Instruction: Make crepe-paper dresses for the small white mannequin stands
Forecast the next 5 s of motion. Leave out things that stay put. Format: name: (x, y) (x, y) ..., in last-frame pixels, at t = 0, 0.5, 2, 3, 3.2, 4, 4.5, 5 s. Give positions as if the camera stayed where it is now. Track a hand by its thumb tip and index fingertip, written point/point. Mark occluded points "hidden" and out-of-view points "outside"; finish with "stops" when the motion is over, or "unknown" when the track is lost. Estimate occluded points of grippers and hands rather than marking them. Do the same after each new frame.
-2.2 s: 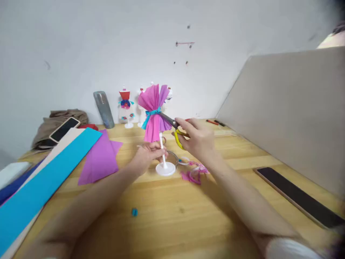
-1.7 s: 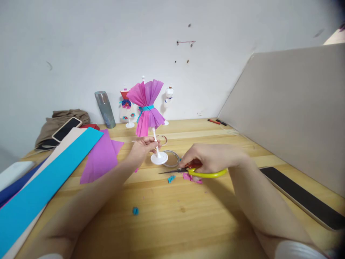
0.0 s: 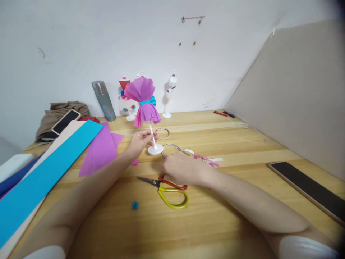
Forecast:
mannequin stand with pink-purple paper dress: (147, 110) (147, 108) (143, 102) (160, 109) (163, 111) (165, 112) (163, 111) (147, 94)
scissors with yellow and red handles: (165, 188) (165, 188) (162, 188) (188, 137) stops
left hand: (157, 134)/(157, 136) (158, 134)/(156, 136) (148, 124)/(153, 126) (162, 133)/(162, 140) (164, 134)/(163, 142) (165, 135)/(164, 144) (164, 135)/(163, 143) (156, 123)/(154, 129)
right hand: (168, 173)/(171, 174) (168, 178)/(169, 179) (174, 186)/(156, 185) (181, 146)/(170, 135) (181, 145)/(170, 135) (179, 144)/(174, 137) (180, 146)/(174, 140) (180, 147)/(174, 139)

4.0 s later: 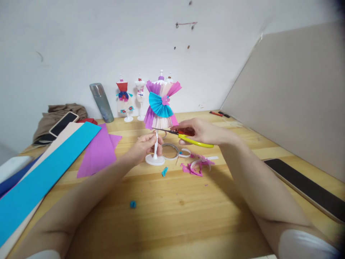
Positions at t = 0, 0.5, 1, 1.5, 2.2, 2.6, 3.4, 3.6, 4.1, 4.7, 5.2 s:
mannequin stand with pink-purple paper dress: (161, 112) (159, 112) (143, 95) (148, 89) (152, 93) (155, 94) (155, 96) (156, 96) (157, 98) (153, 97) (155, 99)
left hand: (161, 135)/(160, 144) (160, 135)/(159, 143) (152, 123)/(151, 129) (152, 123)/(150, 128) (155, 126)/(153, 132) (154, 126)/(153, 133) (154, 127)/(154, 132) (155, 128)/(154, 133) (156, 128)/(154, 134) (153, 127)/(151, 133) (153, 128)/(152, 134)
right hand: (175, 143)/(170, 137) (175, 145)/(171, 139) (175, 146)/(170, 139) (176, 138)/(172, 129) (177, 137)/(173, 133) (176, 136)/(175, 135) (175, 137)/(179, 138) (175, 137)/(180, 139) (176, 140)/(177, 136) (177, 145)/(174, 140) (176, 137)/(177, 135)

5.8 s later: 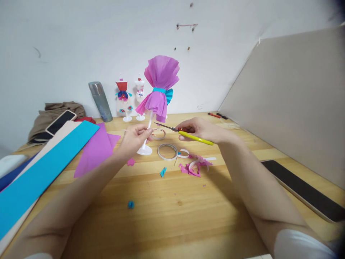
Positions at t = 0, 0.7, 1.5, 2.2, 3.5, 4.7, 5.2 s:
mannequin stand with pink-purple paper dress: (157, 99) (157, 100) (159, 101) (159, 102) (160, 103) (154, 104) (149, 111)
scissors with yellow and red handles: (182, 132) (183, 134) (183, 132) (184, 131) (184, 133) (175, 167) (162, 186)
right hand: (175, 139)/(178, 139) (176, 139)/(179, 138) (176, 139)/(178, 137) (175, 138)/(182, 139) (177, 140)/(180, 139) (176, 169)/(175, 167) (167, 186)/(163, 183)

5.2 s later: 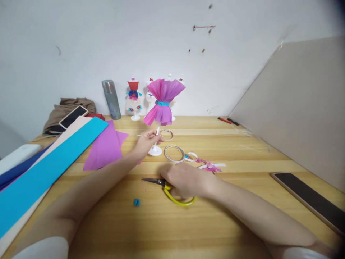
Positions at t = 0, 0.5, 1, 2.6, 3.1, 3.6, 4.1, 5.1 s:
mannequin stand with pink-purple paper dress: (161, 111) (153, 114) (158, 113) (153, 117) stops
scissors with yellow and red handles: (169, 187) (165, 187) (175, 166) (186, 147) (185, 147) (186, 147) (191, 147) (205, 148)
left hand: (166, 135)/(160, 137) (162, 134)/(157, 136) (164, 136)/(159, 136) (144, 146)/(140, 141) (153, 140)/(151, 139) (161, 138)/(158, 138) (152, 128)/(150, 130) (170, 172)/(169, 175)
right hand: (174, 188)/(169, 184) (172, 191)/(164, 184) (178, 178)/(173, 167) (177, 142)/(185, 159) (182, 140)/(177, 154) (185, 141)/(175, 152) unknown

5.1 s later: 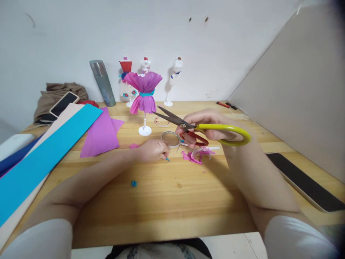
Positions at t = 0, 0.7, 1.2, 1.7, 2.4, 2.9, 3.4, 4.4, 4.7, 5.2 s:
scissors with yellow and red handles: (198, 129) (191, 131) (161, 149) (149, 151) stops
small blue paper scrap: (167, 158) (151, 113) (145, 109) (150, 113) (157, 119) (166, 132) (172, 169) stops
curled blue paper strip: (133, 183) (133, 183) (133, 183) (133, 183) hidden hidden (172, 121) (165, 119) (164, 122) (178, 115)
left hand: (165, 156)/(164, 159) (153, 109)/(146, 121) (150, 104)/(139, 118) (154, 112)/(150, 114) (157, 118)/(153, 121) (166, 128)/(160, 135) (169, 131)/(169, 131) (168, 125)/(168, 111) (166, 128)/(169, 112) (166, 124)/(167, 115)
right hand: (207, 134)/(178, 135) (200, 134)/(178, 134) (159, 153)/(163, 154) (153, 156)/(150, 152) (145, 179)/(130, 188) (147, 185)/(149, 197) (168, 120)/(164, 117) (164, 119)/(163, 121) (164, 121)/(167, 121) (177, 106)/(180, 110)

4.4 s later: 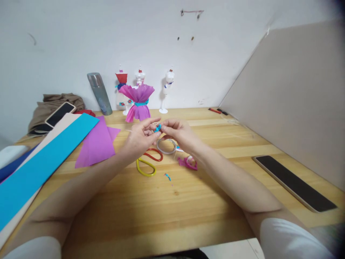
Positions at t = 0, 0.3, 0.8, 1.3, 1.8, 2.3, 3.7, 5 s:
curled blue paper strip: (158, 128) (158, 131) (170, 124) (164, 126) (167, 121) (166, 127) (134, 195) hidden
left hand: (162, 133)/(162, 120) (161, 136)/(162, 121) (160, 133)/(161, 124) (165, 137)/(159, 140) (159, 135)/(154, 134) (155, 132)/(151, 132) (152, 134)/(147, 137) (130, 134)/(128, 133)
right hand: (158, 128)/(158, 129) (158, 129)/(161, 130) (169, 116)/(173, 119) (165, 122)/(166, 122) (179, 115)/(181, 113) (180, 108)/(181, 115) (142, 192)/(138, 197) (156, 162)/(152, 165)

